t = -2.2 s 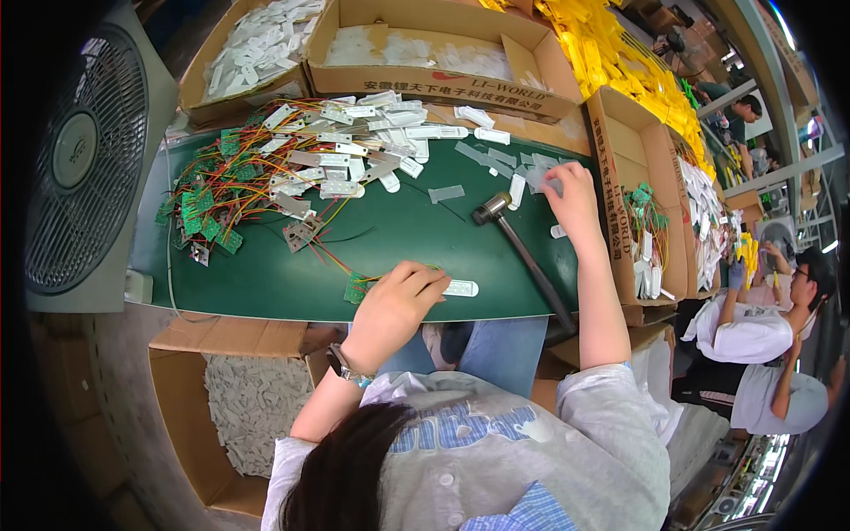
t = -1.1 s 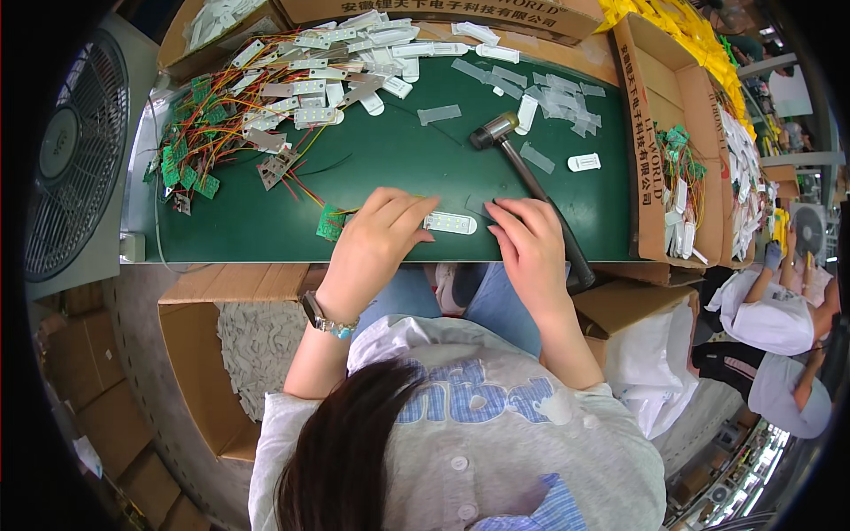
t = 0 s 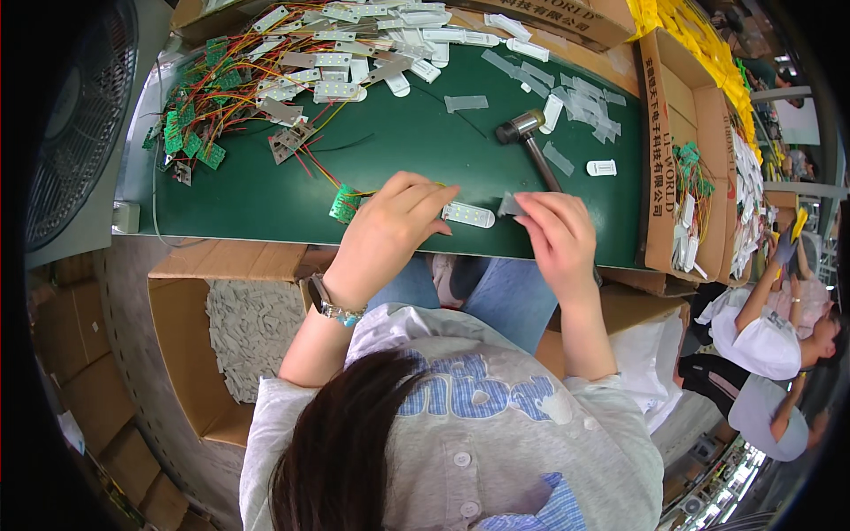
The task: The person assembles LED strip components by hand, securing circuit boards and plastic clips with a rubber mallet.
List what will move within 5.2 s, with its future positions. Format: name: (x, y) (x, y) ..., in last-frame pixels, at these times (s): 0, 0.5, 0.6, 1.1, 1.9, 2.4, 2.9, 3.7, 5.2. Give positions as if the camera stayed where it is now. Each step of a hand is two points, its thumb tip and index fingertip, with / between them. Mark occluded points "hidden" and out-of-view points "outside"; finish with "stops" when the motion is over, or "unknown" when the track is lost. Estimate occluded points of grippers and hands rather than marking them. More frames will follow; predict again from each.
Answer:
rubber mallet: (543, 169) (543, 169) (543, 169) (543, 169) (561, 205) (573, 237) (571, 238) (535, 192) (539, 200)
clear plastic cover: (510, 206) (471, 214) (471, 214) (475, 214) (477, 211) (476, 213) (472, 211) (474, 211) hidden
right hand: (517, 228)/(509, 207) (479, 238)/(466, 217) (479, 238)/(467, 217) (483, 243)/(473, 215) (568, 268)/(580, 253) (578, 294)/(592, 273) (565, 292)/(576, 265) (551, 245)/(553, 212) (568, 135)/(551, 118)

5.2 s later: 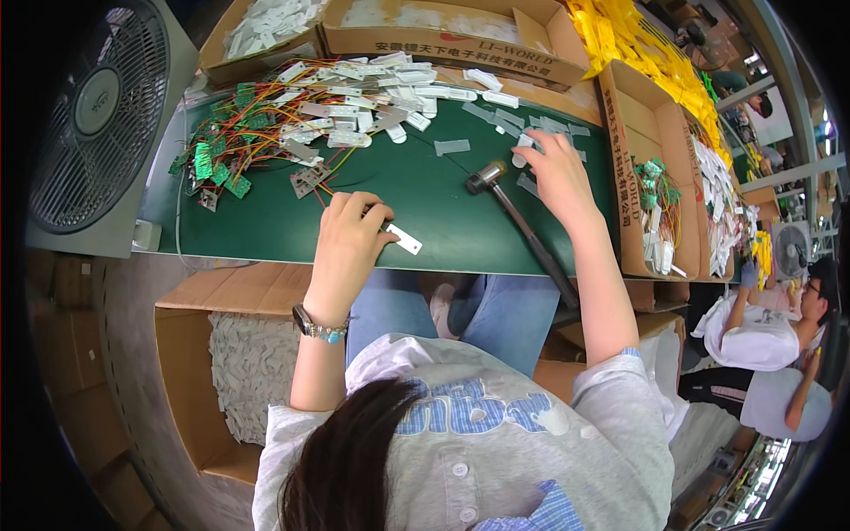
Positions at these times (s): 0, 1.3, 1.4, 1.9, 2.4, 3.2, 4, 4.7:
LED strip with wired circuit board: (401, 238) (451, 236) (452, 235) (448, 233) (441, 236) (441, 238) (446, 239) (453, 240)
white plastic housing: (522, 150) (462, 238) (463, 238) (461, 234) (455, 236) (457, 238) stops
left hand: (388, 237)/(385, 217) (436, 239)/(438, 231) (435, 242)/(439, 234) (425, 250)/(440, 241) (420, 247)/(425, 240) (420, 250)/(424, 239) (429, 253)/(435, 233) (432, 251)/(439, 232)
right hand: (540, 168)/(524, 155) (466, 252)/(463, 225) (466, 252)/(463, 225) (468, 257)/(454, 238) (462, 262)/(449, 243) (461, 256)/(449, 242) (471, 252)/(459, 240) (553, 163)/(559, 153)

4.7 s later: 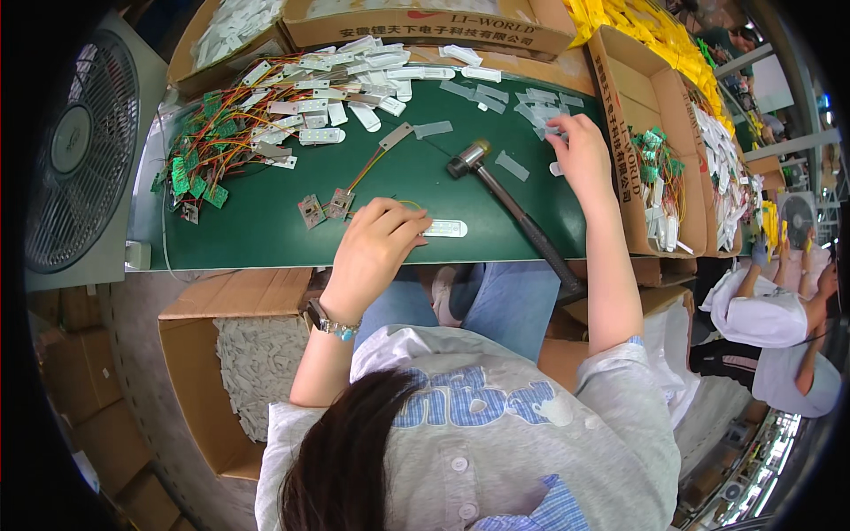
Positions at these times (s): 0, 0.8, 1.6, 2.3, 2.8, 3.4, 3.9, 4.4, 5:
rubber mallet: (511, 208) (511, 208) (511, 208) (511, 208) (539, 216) (510, 255) (480, 259) (515, 195) (515, 195)
LED strip with wired circuit board: (440, 228) (440, 228) (431, 229) (441, 231) (442, 230) (435, 229) (431, 231) (434, 234) (695, 193)
white plastic housing: (446, 228) (445, 229) (439, 229) (446, 231) (447, 230) (443, 230) (448, 232) (441, 234) (696, 193)
clear plastic cover: (547, 130) (517, 140) (446, 229) (446, 231) (447, 230) (443, 230) (442, 232) (441, 234) (696, 193)
left hand: (419, 242)/(425, 222) (420, 242)/(426, 222) (421, 244)/(423, 210) (421, 247)/(420, 231) (423, 242)/(422, 224) (426, 245)/(421, 220) (428, 248)/(414, 200) (414, 245)/(414, 210) (357, 213)/(362, 195)
right hand: (545, 138)/(551, 127) (535, 158)/(532, 143) (466, 243)/(448, 225) (497, 240)/(504, 211) (537, 288)/(546, 275) (542, 300)/(546, 283) (528, 293)/(532, 273) (472, 240)/(467, 202) (684, 187)/(697, 171)

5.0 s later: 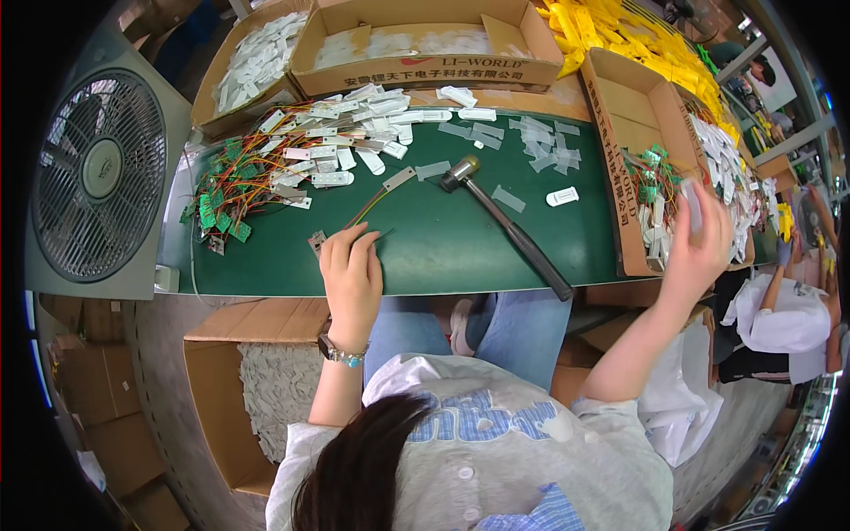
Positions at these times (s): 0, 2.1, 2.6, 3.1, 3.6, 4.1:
LED strip with wired circuit board: (397, 179) (383, 226) (392, 227) (434, 257) stops
white plastic housing: (477, 114) (455, 157) (443, 251) (449, 257) stops
left hand: (368, 248)/(371, 232) (366, 238)/(368, 233) (374, 241)/(377, 234) (410, 273)/(425, 260) (407, 278)/(421, 261) (413, 274)/(416, 267)
right hand: (678, 201)/(689, 182) (464, 173)/(463, 156) (462, 246)/(442, 233) (456, 268)/(446, 238) (462, 278)/(446, 259) (463, 274)/(445, 257)

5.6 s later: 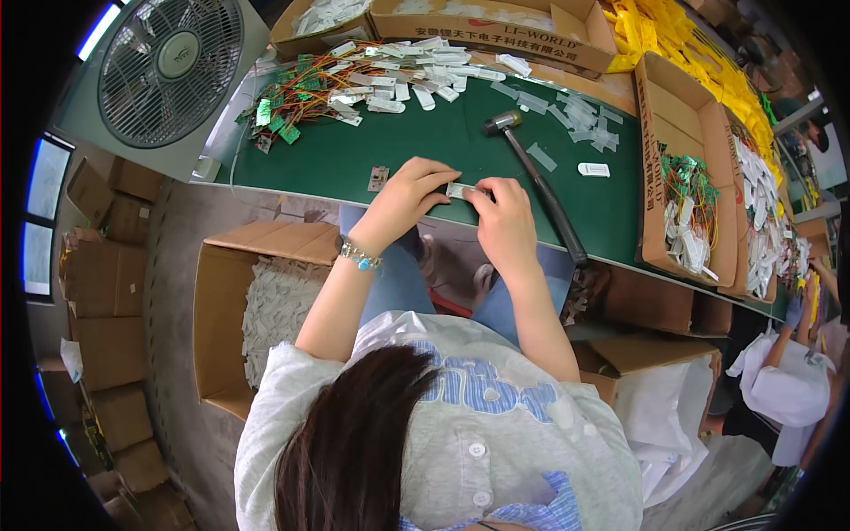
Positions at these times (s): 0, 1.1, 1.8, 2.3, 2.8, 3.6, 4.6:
rubber mallet: (535, 177) (535, 177) (535, 177) (535, 177) (535, 177) (540, 184) (581, 248)
LED strip with wired circuit board: (456, 190) (470, 203) (470, 200) (461, 201) (461, 202) (472, 198) (473, 198)
white plastic housing: (462, 191) (475, 203) (475, 200) (467, 202) (467, 202) (476, 199) (477, 198)
clear plastic cover: hidden (613, 151) (512, 207) (475, 203) (468, 202) (476, 199) (477, 198)
left hand: (443, 199)/(458, 176) (447, 213)/(459, 191) (451, 213)/(459, 180) (451, 216)/(460, 180) (452, 216)/(459, 186) stops
right hand: (480, 206)/(470, 193) (604, 161)/(621, 150) (509, 217)/(504, 198) (477, 220)/(476, 195) (475, 217)/(468, 196) (558, 248)/(574, 242) (583, 300)/(591, 288)

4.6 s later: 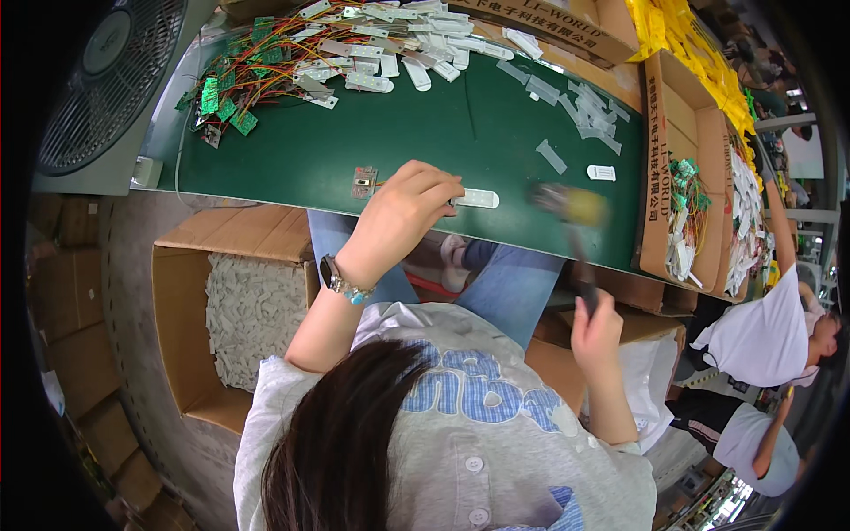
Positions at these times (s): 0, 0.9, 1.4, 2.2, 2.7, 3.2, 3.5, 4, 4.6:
rubber mallet: (578, 248) (542, 204) (537, 167) stops
LED strip with wired circuit board: (471, 198) (467, 196) (455, 195) hidden hidden hidden hidden hidden hidden
white plastic housing: (477, 198) (474, 196) (457, 196) hidden hidden hidden hidden hidden hidden
clear plastic cover: (477, 198) (474, 196) (457, 196) hidden hidden hidden hidden hidden hidden
white plastic housing: (523, 42) (523, 42) (523, 42) (523, 42) (520, 41) (488, 169) (480, 190) (482, 190) (489, 195)
LED strip with wired circuit board: hidden hidden hidden hidden hidden hidden (332, 52) outside (468, 192)
left hand: (450, 211)/(456, 192) (447, 214)/(446, 172) (436, 209)/(447, 185) (380, 161)/(389, 128) (390, 164)/(397, 132) (381, 147)/(391, 121) (341, 83)/(356, 70) (260, 2)/outside (449, 213)/(462, 196)
right hand: (577, 300)/(586, 288) (560, 270)/(569, 251) (474, 213)/(470, 185) (629, 159)/(632, 148) (524, 56)/(530, 49) (499, 184)/(500, 166) (502, 211)/(506, 190) (499, 213)/(501, 190) (489, 212)/(491, 178)

